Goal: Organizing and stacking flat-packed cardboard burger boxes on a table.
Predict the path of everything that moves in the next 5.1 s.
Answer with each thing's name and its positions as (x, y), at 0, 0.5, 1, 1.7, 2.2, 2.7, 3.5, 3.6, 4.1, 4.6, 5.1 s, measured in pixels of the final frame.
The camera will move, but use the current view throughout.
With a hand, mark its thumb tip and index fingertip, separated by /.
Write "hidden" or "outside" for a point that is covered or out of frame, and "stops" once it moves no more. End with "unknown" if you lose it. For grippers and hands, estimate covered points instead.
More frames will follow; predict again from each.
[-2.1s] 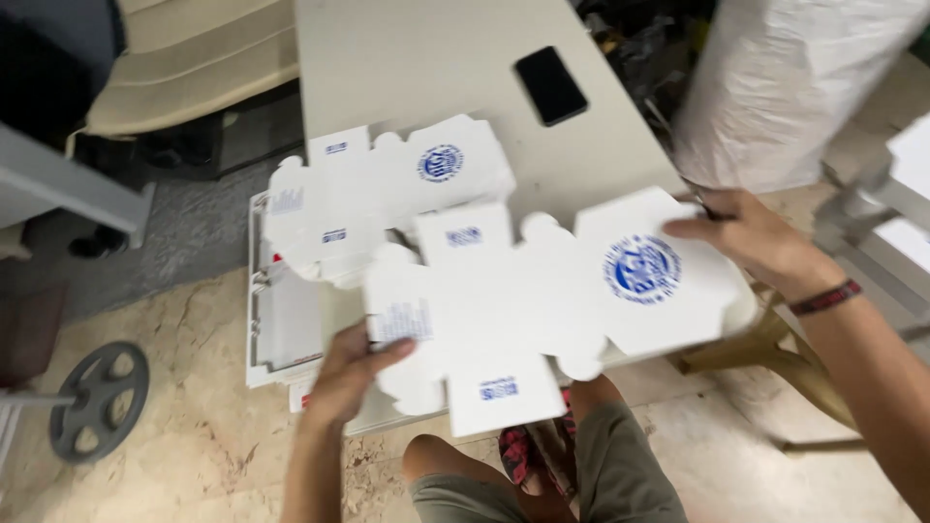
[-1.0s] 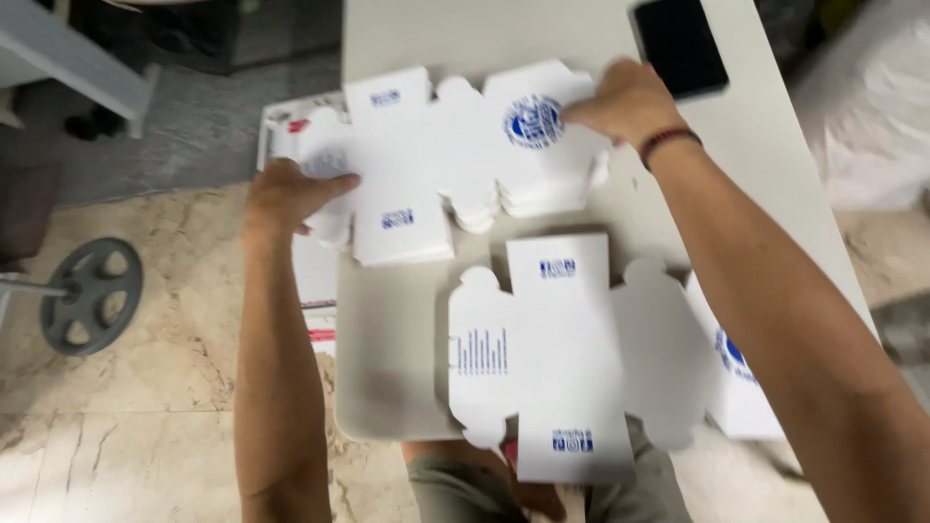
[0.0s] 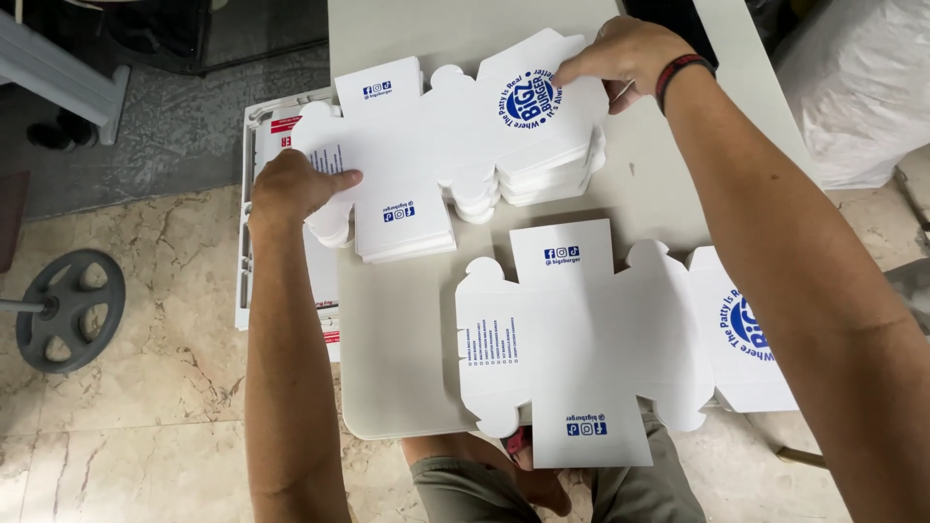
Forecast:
thick bundle of flat white burger boxes: (443, 145) (436, 122) (680, 472) outside outside outside outside outside outside outside outside
left hand: (362, 180)/(312, 188) (347, 179)/(307, 161) (417, 462)/(405, 382) outside outside outside outside outside outside outside outside
right hand: (551, 83)/(582, 79) (522, 46)/(517, 52) outside outside outside outside outside outside outside outside outside

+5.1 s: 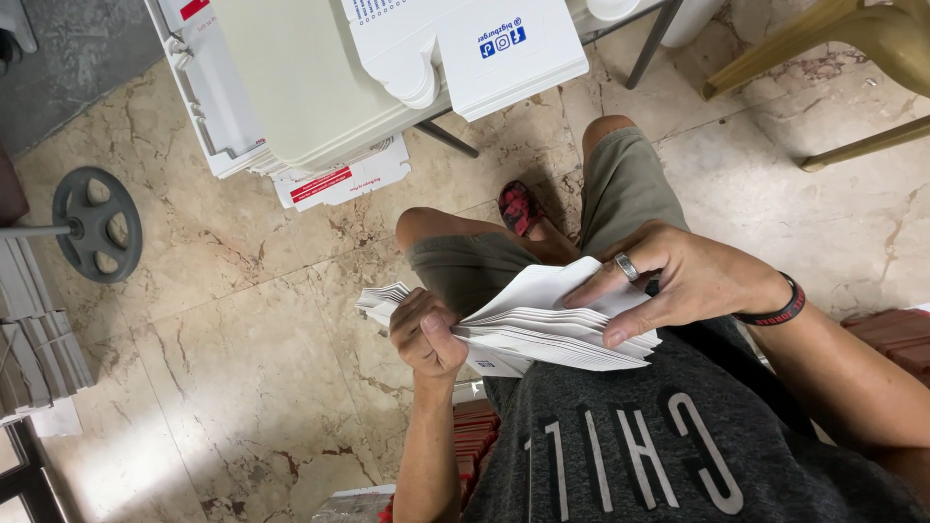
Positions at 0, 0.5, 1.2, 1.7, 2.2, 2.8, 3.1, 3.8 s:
stack of flat white burger boxes: (494, 29) (494, 29) (494, 29) (494, 29) (494, 29) (494, 29) (494, 29) outside
thick bundle of flat white burger boxes: (523, 327) (518, 331) (535, 329) hidden hidden outside outside outside
thin bundle of flat white burger boxes: hidden hidden hidden (487, 309) outside outside outside hidden
left hand: (431, 313)/(447, 336) (435, 313)/(452, 335) (497, 384)/(509, 305) unknown
right hand: (606, 343)/(561, 300) (601, 367)/(559, 313) (600, 320)/(589, 307) (565, 303)/(563, 298) outside outside outside outside

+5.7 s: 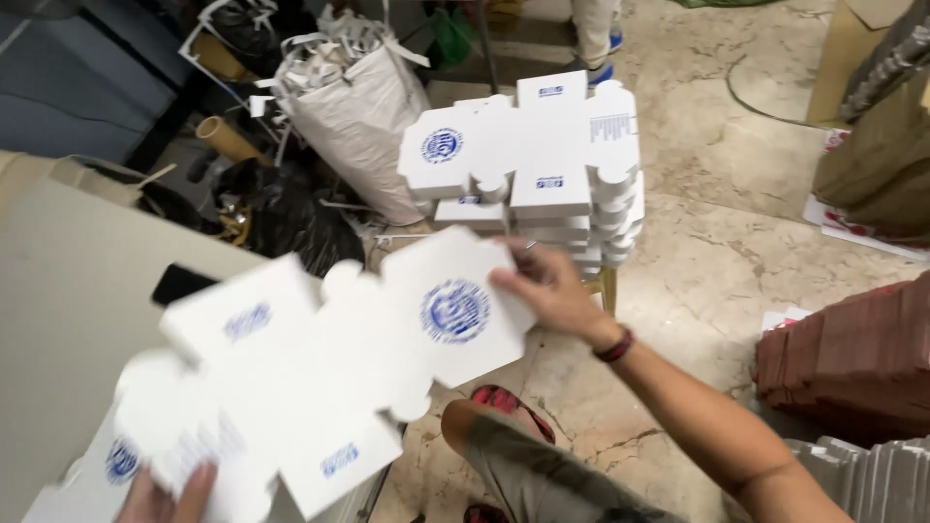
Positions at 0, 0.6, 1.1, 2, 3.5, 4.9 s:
stack of flat white burger boxes: (327, 370) (522, 111) (520, 121) (529, 128) (526, 137) hidden
left hand: (208, 464)/(196, 435) (410, 114)/(404, 103) (416, 134)/(412, 125) (428, 129)/(407, 134) (441, 133)/(412, 118) outside
right hand: (495, 278)/(481, 247) (656, 66)/(654, 71) (651, 91)/(652, 100) (640, 107)/(666, 122) (646, 116)/(653, 129) (189, 382)/(216, 345)

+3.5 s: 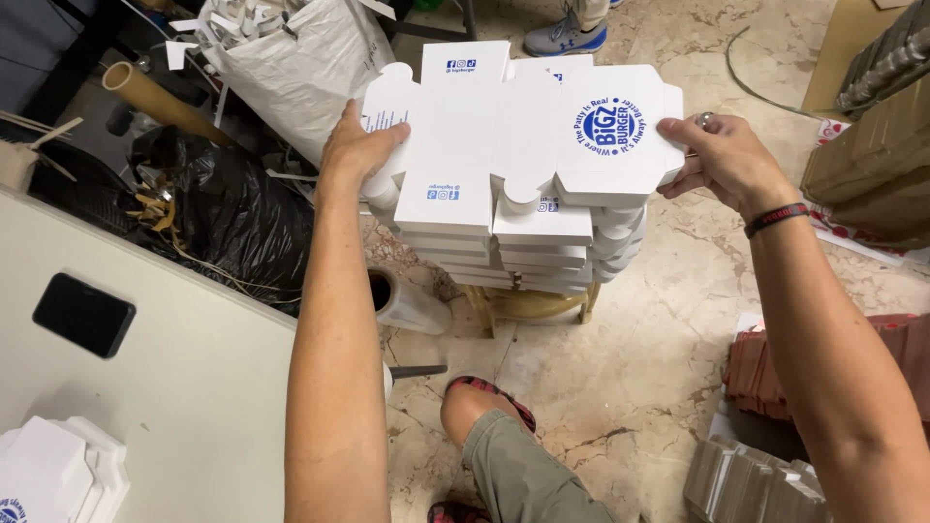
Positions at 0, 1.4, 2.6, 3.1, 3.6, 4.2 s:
stack of flat white burger boxes: (511, 141) hidden hidden hidden (271, 338) hidden
thick bundle of flat white burger boxes: (51, 477) (51, 477) outside (269, 500) outside outside
left hand: (402, 129)/(365, 102) outside outside outside outside outside
right hand: (662, 126)/(665, 140) (65, 451)/(109, 390) outside outside/(337, 502) outside outside/(103, 491)

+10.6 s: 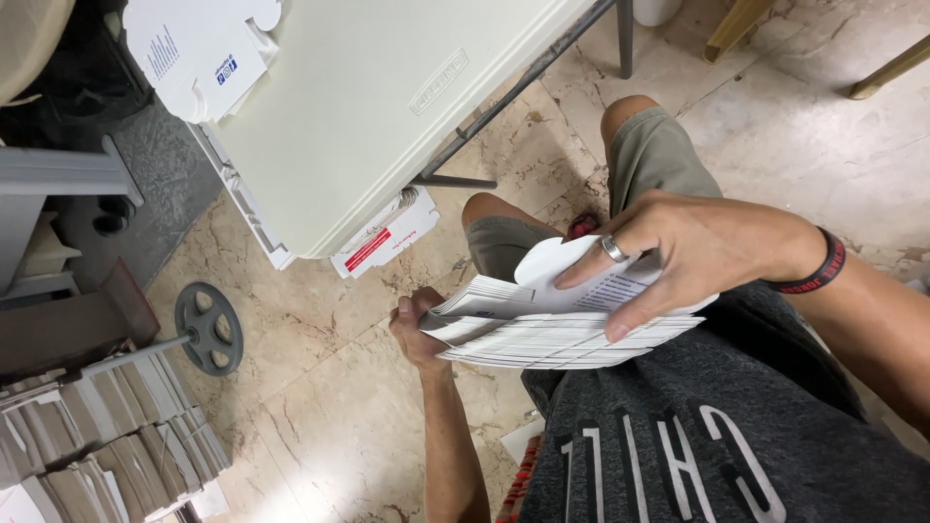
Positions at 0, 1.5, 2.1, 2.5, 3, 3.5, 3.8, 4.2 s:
left hand: (405, 300)/(436, 321) (415, 294)/(453, 313) stops
right hand: (619, 342)/(558, 292) (604, 314)/(560, 280) (603, 311)/(559, 276) (587, 272)/(544, 261) (597, 317)/(552, 280) (580, 283)/(543, 275) (595, 329)/(549, 282) (586, 319)/(541, 281)

